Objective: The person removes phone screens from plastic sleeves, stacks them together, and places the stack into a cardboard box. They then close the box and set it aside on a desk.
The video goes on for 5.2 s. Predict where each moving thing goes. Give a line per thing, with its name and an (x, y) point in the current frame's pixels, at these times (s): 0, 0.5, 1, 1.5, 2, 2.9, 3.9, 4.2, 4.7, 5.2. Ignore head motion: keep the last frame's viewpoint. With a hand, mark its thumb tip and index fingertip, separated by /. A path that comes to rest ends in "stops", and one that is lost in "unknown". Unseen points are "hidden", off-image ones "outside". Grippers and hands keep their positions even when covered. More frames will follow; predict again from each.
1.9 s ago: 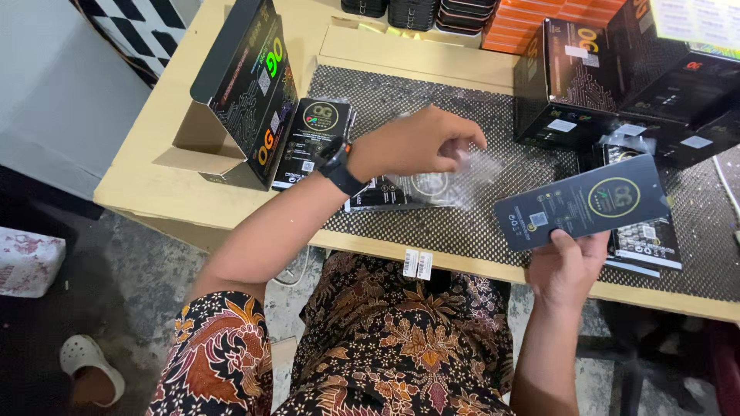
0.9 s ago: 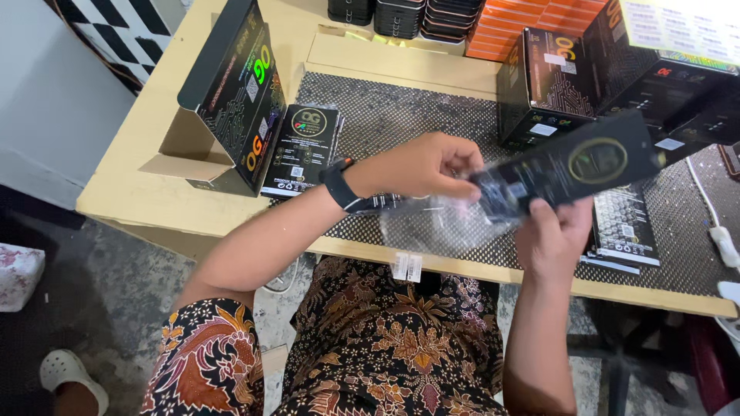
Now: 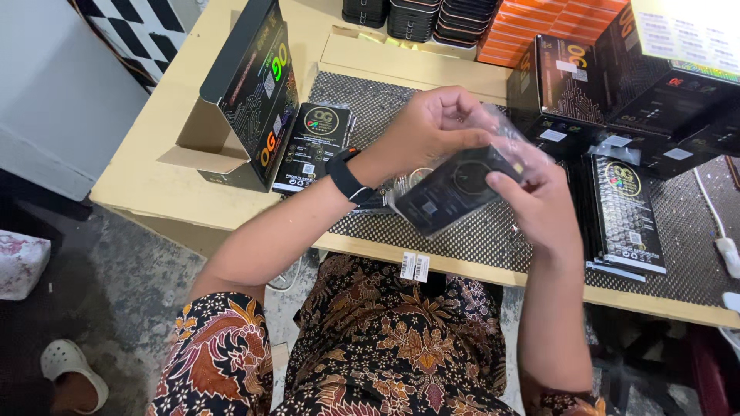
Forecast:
phone screen with OG film: (462, 187) (510, 184) (485, 245) (496, 274) (535, 290) (526, 294) hidden hidden hidden hidden
clear plastic sleeve: (468, 176) (518, 182) (491, 245) (507, 273) (544, 290) (552, 293) hidden hidden hidden hidden
black OG pouch: (379, 199) (379, 199) (379, 199) (379, 199) (404, 194) (485, 252) (682, 206) (632, 192) (646, 199) (646, 199)
black OG pouch: (313, 146) (313, 146) (313, 146) (313, 146) (313, 146) (313, 146) (323, 140) (353, 170) (399, 200) (449, 245)
left hand: (494, 142)/(488, 120) (460, 166)/(474, 162) (435, 220)/(447, 219) (443, 259)/(457, 251) (424, 244)/(433, 167) (459, 305)/(500, 253) (356, 196)/(335, 160) (364, 213)/(351, 185) (390, 243)/(391, 179) (430, 282)/(453, 226)
right hand: (480, 184)/(485, 146) (569, 206)/(563, 172) (555, 251)/(542, 239) (547, 285)/(563, 250) (579, 284)/(592, 266) (549, 315)/(556, 272) (703, 237)/(715, 205) (597, 237)/(658, 201) (580, 243)/(623, 198) (577, 291)/(558, 273)

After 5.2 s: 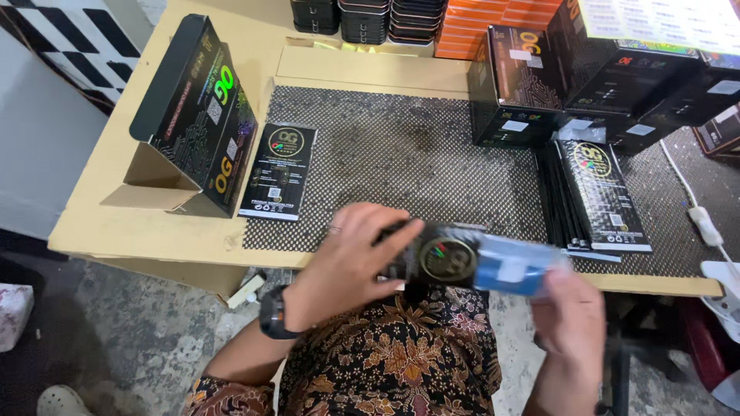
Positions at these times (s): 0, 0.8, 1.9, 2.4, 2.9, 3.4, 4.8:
black OG pouch: (416, 252) (327, 189) stops
phone screen with OG film: (509, 270) (473, 268) (600, 243) (501, 255) (457, 242) (401, 178) (404, 190)
clear plastic sleeve: (526, 263) (482, 261) (376, 207) (349, 164) (321, 170) stops
left hand: (407, 288)/(420, 231) (419, 299)/(429, 270) (319, 211)/(321, 178) (333, 186)/(321, 160) (424, 316)/(462, 260) (410, 279)/(409, 200) (427, 279)/(415, 212)
right hand: (554, 278)/(534, 262) (520, 269)/(515, 245) (667, 269)/(640, 233) (552, 237)/(553, 251) (522, 213)/(515, 190) (421, 274)/(409, 271) (457, 269)/(466, 268)

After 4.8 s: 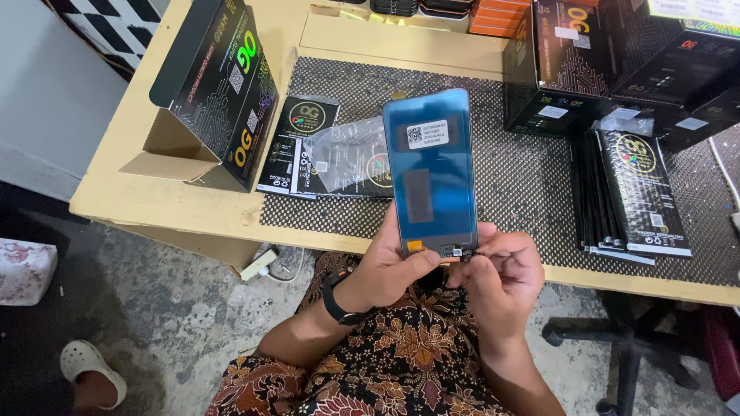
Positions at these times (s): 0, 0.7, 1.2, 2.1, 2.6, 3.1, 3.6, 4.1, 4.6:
phone screen with OG film: (431, 176) (427, 180) (424, 184) (511, 235) (487, 232) (482, 209) (453, 184) (445, 193) (442, 191)
left hand: (450, 271)/(441, 200) (446, 247)/(436, 195) (445, 256)/(438, 200) (444, 270)/(456, 247) (431, 279)/(434, 278) (456, 288)/(456, 271) (412, 259)/(413, 247) (387, 242)/(397, 216) (383, 217)/(387, 177)
right hand: (480, 262)/(490, 261) (438, 260)/(493, 235) (469, 251)/(509, 226) (531, 261)/(537, 247) (581, 227)/(584, 214) (519, 205)/(524, 222) (522, 315)/(528, 306) (522, 275)/(527, 274) (504, 257)/(508, 253)

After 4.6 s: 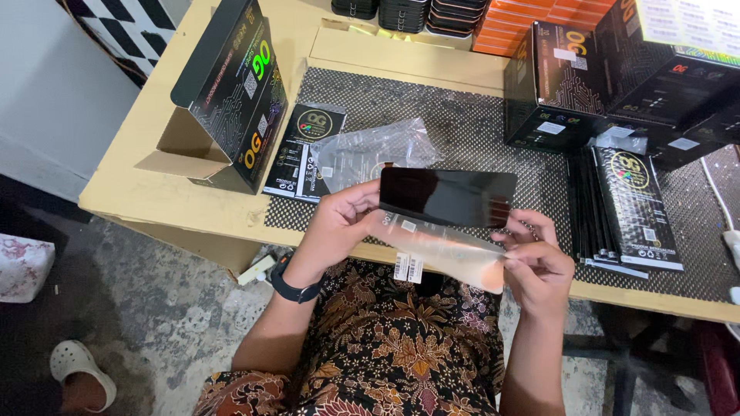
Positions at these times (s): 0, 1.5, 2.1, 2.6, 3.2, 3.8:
phone screen with OG film: (446, 198) (444, 228) (440, 241) (443, 246) (441, 236) (421, 174)
left hand: (388, 220)/(394, 181) (383, 241)/(396, 208) (386, 235)/(397, 223) (387, 229)/(394, 233) (387, 228)/(393, 230) (383, 223)/(377, 206)
right hand: (505, 264)/(509, 260) (506, 259)/(506, 256) (504, 257)/(507, 254) (517, 250)/(516, 249) (559, 266)/(560, 271) (384, 263)/(386, 202)

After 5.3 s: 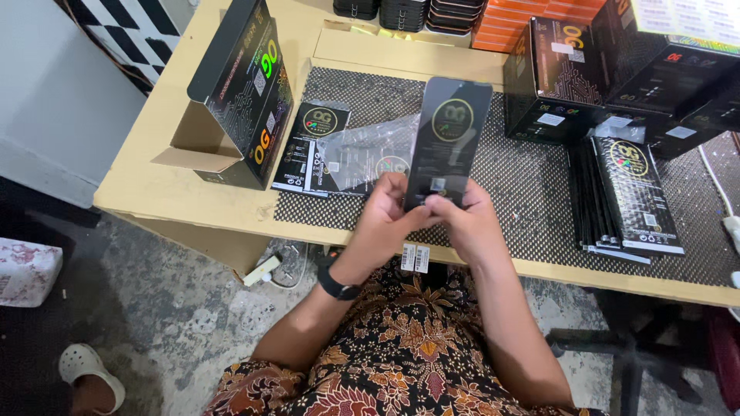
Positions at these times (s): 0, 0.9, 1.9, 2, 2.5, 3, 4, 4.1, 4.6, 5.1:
phone screen with OG film: (446, 144) (476, 181) (481, 192) (481, 192) (461, 226) (509, 204) (365, 173) (373, 176) (401, 183) (412, 192)
white barcode sticker: (422, 259) (422, 259) (422, 259) (422, 259) (422, 259) (422, 259) (422, 259) (422, 259) (434, 265) (461, 219)
left hand: (429, 214)/(413, 199) (444, 242)/(429, 226) (447, 251)/(432, 234) (445, 252)/(431, 236) (413, 219)/(420, 173) (460, 207)/(470, 180) (388, 232)/(390, 178) (376, 234)/(393, 182) (398, 241)/(414, 193) (419, 268)/(429, 199)
right hand: (429, 202)/(435, 189) (452, 212)/(460, 186) (542, 185)/(479, 161) (503, 198)/(474, 177) (462, 265)/(486, 283) (503, 248)/(502, 232) (463, 292)/(453, 263) (458, 313)/(439, 278) (452, 296)/(434, 282) (431, 283)/(428, 244)

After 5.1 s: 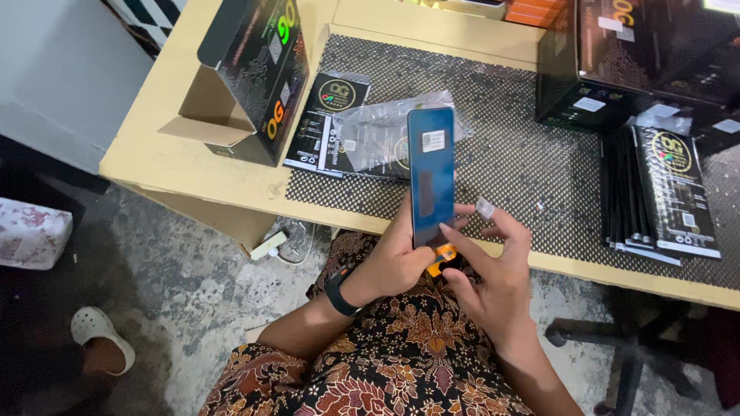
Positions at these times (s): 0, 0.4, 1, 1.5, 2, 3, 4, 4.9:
phone screen with OG film: (432, 177) (429, 174) (460, 214) (483, 235) (480, 233) (463, 244) (451, 207) (433, 201)
white barcode sticker: (484, 208) (475, 200) (520, 190) (578, 166) (549, 156) (512, 165) hidden (444, 199)
left hand: (435, 257)/(450, 185) (434, 248)/(454, 183) (439, 286)/(460, 218) (443, 313)/(489, 241) (434, 302)/(485, 229) (475, 253)/(487, 239) (445, 215)/(458, 200) (443, 221)/(445, 180)
right hand: (448, 274)/(446, 232) (444, 278)/(441, 224) (480, 247)/(488, 225) (533, 214)/(537, 211) (532, 222)/(535, 220) (493, 217)/(500, 211) (476, 220)/(490, 228) (483, 273)/(506, 251)

